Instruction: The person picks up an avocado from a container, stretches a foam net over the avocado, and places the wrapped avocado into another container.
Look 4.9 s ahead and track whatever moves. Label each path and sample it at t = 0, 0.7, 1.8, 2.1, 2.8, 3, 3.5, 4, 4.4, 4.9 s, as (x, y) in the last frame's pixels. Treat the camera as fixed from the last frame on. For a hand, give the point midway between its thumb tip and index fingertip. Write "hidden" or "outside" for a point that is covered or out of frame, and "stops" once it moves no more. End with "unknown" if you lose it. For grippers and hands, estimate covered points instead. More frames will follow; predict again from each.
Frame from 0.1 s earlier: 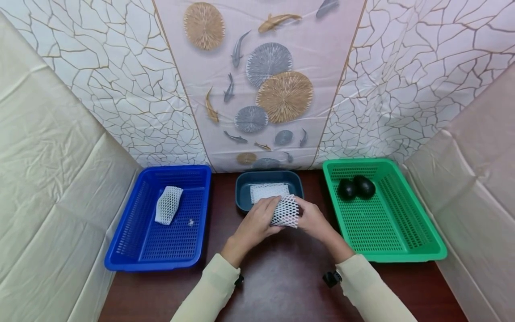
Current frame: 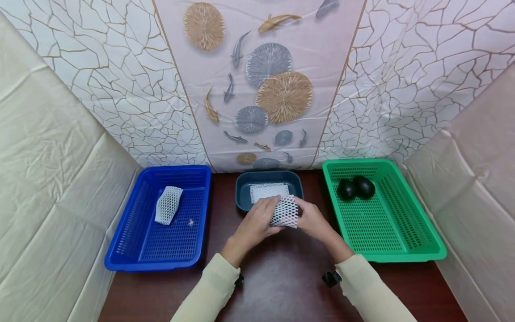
avocado wrapped in white foam net: (284, 212) (268, 191) (219, 168) (204, 171) (191, 183) (190, 185) (191, 191) (194, 194) stops
left hand: (287, 210) (271, 191) (224, 167) (208, 172) (195, 183) (193, 186) (195, 190) (199, 195) stops
right hand: (289, 208) (291, 195) (244, 215) (232, 219) (212, 232) (212, 233) (211, 235) stops

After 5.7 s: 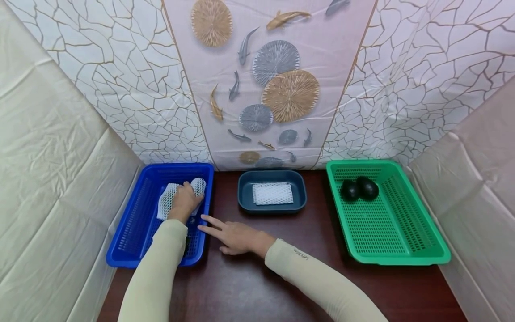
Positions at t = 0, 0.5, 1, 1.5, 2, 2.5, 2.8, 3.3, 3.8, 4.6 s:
left hand: (200, 190) (200, 185) (204, 177) (214, 172) (235, 175) (257, 190) (267, 199) (274, 207) (274, 209) (268, 210)
right hand: (215, 237) (215, 236) (232, 227) (257, 210) (285, 200) (309, 195) (323, 191) (342, 187) (349, 185) (352, 186)

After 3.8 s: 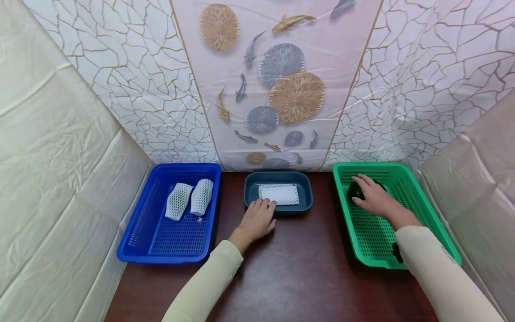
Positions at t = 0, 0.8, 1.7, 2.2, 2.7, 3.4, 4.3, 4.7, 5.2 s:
dark avocado: (355, 191) (355, 191) (352, 193) (352, 195) (353, 196) (359, 190) (344, 187) (329, 192) (313, 206)
left hand: (279, 210) (273, 211) stops
right hand: (355, 187) (359, 188) (356, 191) (356, 194) (357, 196) (362, 190) (346, 186) (331, 191) (314, 204)

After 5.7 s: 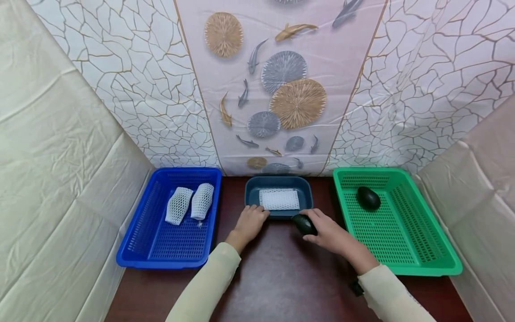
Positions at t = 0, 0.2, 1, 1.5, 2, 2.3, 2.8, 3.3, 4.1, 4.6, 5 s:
dark avocado: (304, 224) (302, 232) (302, 241) (302, 245) (302, 245) (301, 243) stops
left hand: (270, 214) (271, 214) (271, 214) (271, 215) (271, 215) (271, 215) (271, 215) (273, 209) (278, 195) (277, 198) (280, 199)
right hand: (306, 223) (304, 230) (304, 238) (305, 241) (305, 240) (305, 238) (306, 236) (306, 224) (297, 199) stops

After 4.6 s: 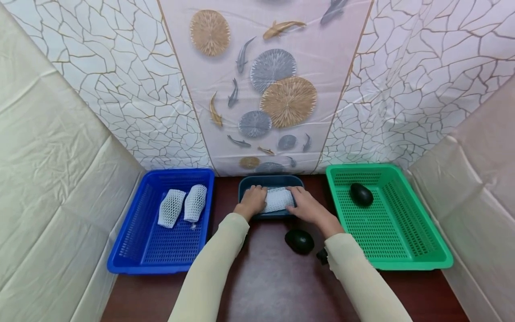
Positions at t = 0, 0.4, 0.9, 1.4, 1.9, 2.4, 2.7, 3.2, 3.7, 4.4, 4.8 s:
white foam net: (276, 199) (276, 201) (275, 201) (277, 195) (279, 194) (282, 197) (284, 200) (285, 200) (287, 205) (286, 211) (283, 212)
left hand: (271, 197) (274, 199) (272, 198) (271, 192) (273, 190) (275, 193) (277, 195) (279, 194) (287, 195) (292, 195) (286, 191)
right hand: (291, 196) (293, 195) (295, 195) (299, 191) (304, 188) (305, 191) (305, 194) (304, 196) (305, 201) (302, 206) (300, 218)

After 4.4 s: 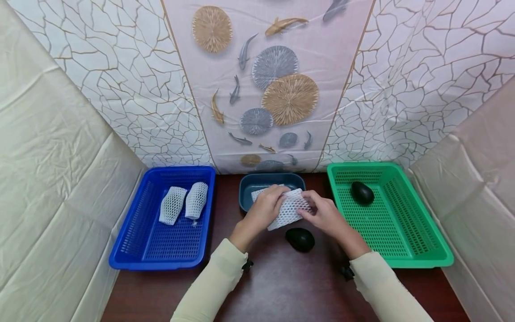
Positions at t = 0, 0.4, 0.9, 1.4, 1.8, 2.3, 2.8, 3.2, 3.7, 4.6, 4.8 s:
white foam net: (287, 208) (284, 209) (285, 212) (291, 210) (291, 208) (287, 213) (287, 213) (289, 208) (290, 209) (279, 204) (277, 205)
left hand: (293, 193) (287, 189) (288, 192) (296, 204) (294, 202) (287, 198) (287, 200) (293, 201) (299, 207) (282, 204) (280, 204)
right hand: (303, 204) (301, 216) (302, 214) (303, 210) (303, 207) (305, 216) (307, 216) (309, 211) (307, 211) (309, 217) (308, 223)

